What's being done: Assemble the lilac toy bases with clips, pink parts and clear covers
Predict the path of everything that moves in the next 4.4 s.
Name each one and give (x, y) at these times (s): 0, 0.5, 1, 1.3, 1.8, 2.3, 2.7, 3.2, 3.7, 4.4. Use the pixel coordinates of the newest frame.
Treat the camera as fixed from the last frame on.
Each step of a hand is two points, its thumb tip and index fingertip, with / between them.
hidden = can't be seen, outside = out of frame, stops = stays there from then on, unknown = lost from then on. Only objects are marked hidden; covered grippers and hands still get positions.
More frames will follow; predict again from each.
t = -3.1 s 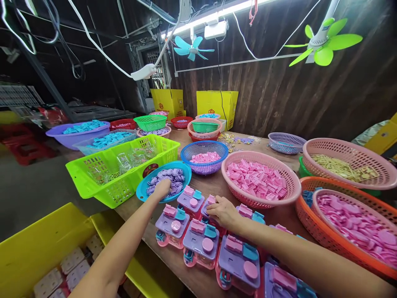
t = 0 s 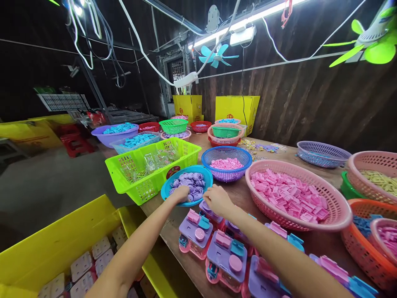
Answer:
lilac plastic disc: hidden hidden (186, 184) (187, 183) (185, 201) (191, 231) stops
lilac plastic disc: hidden hidden hidden (207, 182) (237, 204) (269, 234) (274, 238) stops
left hand: (188, 202)/(187, 199) (186, 190)/(186, 190) (190, 187)/(189, 184) (193, 185)/(187, 185) (185, 202)/(186, 205) (189, 229)/(192, 232) (185, 240)/(194, 232) (184, 236)/(192, 232) (183, 240)/(194, 229) (183, 228)/(194, 222)
right hand: (207, 198)/(208, 203) (188, 194)/(190, 190) (197, 182)/(199, 182) (206, 181)/(207, 185) (242, 208)/(245, 213) (272, 238)/(273, 243) (278, 245)/(279, 252) (275, 245)/(276, 252) (281, 248)/(276, 252) (280, 248)/(280, 257)

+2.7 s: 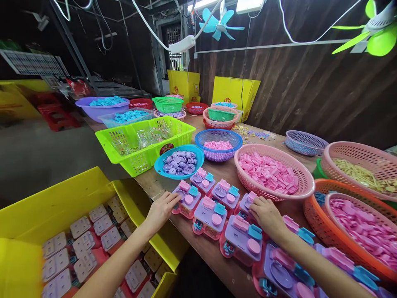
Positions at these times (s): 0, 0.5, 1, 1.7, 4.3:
teal basket of lilac discs: (179, 161) (179, 161) (179, 161) (179, 161) (277, 165)
left hand: (175, 204)/(183, 198) (174, 201)/(181, 198) (173, 204)/(183, 196) (173, 194)/(183, 190) (259, 155)/(260, 149)
right hand: (251, 208)/(251, 213) (249, 208)/(249, 213) (253, 210)/(249, 213) (252, 210)/(251, 216) (339, 193)/(330, 193)

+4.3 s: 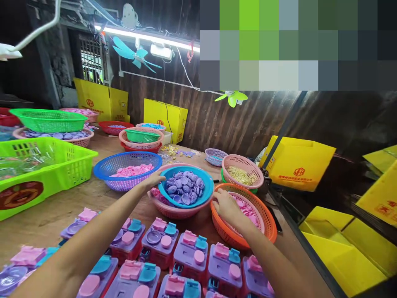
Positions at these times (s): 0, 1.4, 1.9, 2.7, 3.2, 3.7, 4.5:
lilac plastic disc: hidden hidden (181, 223) (190, 250) (190, 253) (189, 254) (191, 256)
lilac plastic disc: hidden (198, 191) (221, 230) (224, 264) (223, 264) (223, 265) (222, 268)
left hand: (167, 180)/(171, 173) (183, 186)/(184, 188) (176, 225)/(177, 226) (183, 255)/(181, 260) (184, 258)/(182, 265) (181, 262)/(185, 264) (180, 267)/(183, 271)
right hand: (215, 200)/(212, 202) (196, 185)/(198, 188) (221, 231)/(223, 233) (227, 272)/(225, 278) unknown

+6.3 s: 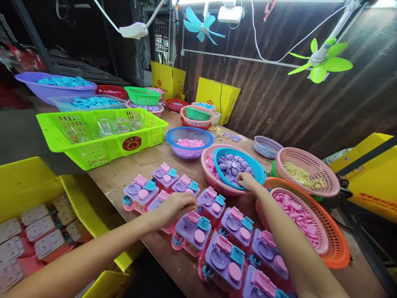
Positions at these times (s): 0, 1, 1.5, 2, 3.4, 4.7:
lilac plastic disc: hidden (189, 227) (190, 226) hidden (188, 228) (186, 240)
lilac plastic disc: hidden (253, 195) outside (315, 289) (295, 282) (306, 290)
left hand: (197, 207)/(195, 210) (181, 234)/(183, 238) (173, 233)/(182, 238) unknown
right hand: (240, 182)/(236, 181) (252, 198)/(251, 198) outside outside (289, 272)/(282, 271) (187, 241)/(189, 249)

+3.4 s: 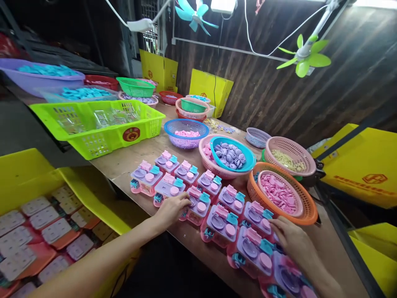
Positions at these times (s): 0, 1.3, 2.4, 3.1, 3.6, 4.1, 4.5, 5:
lilac plastic disc: (275, 233) (283, 237) stops
lilac plastic disc: hidden hidden hidden hidden hidden hidden (186, 177) (165, 188)
left hand: (186, 206)/(192, 204) (188, 214)/(193, 205) (181, 213)/(191, 200) (180, 210)/(190, 199) (185, 211)/(194, 203) (180, 211)/(192, 205) (181, 177)/(186, 173) (158, 191)/(166, 190)
right hand: (270, 224)/(266, 225) (192, 206)/(194, 213) (194, 207)/(188, 206) (192, 206)/(188, 204) (215, 176)/(213, 177) (222, 158)/(223, 159) (191, 179)/(191, 181) (196, 190)/(191, 191)

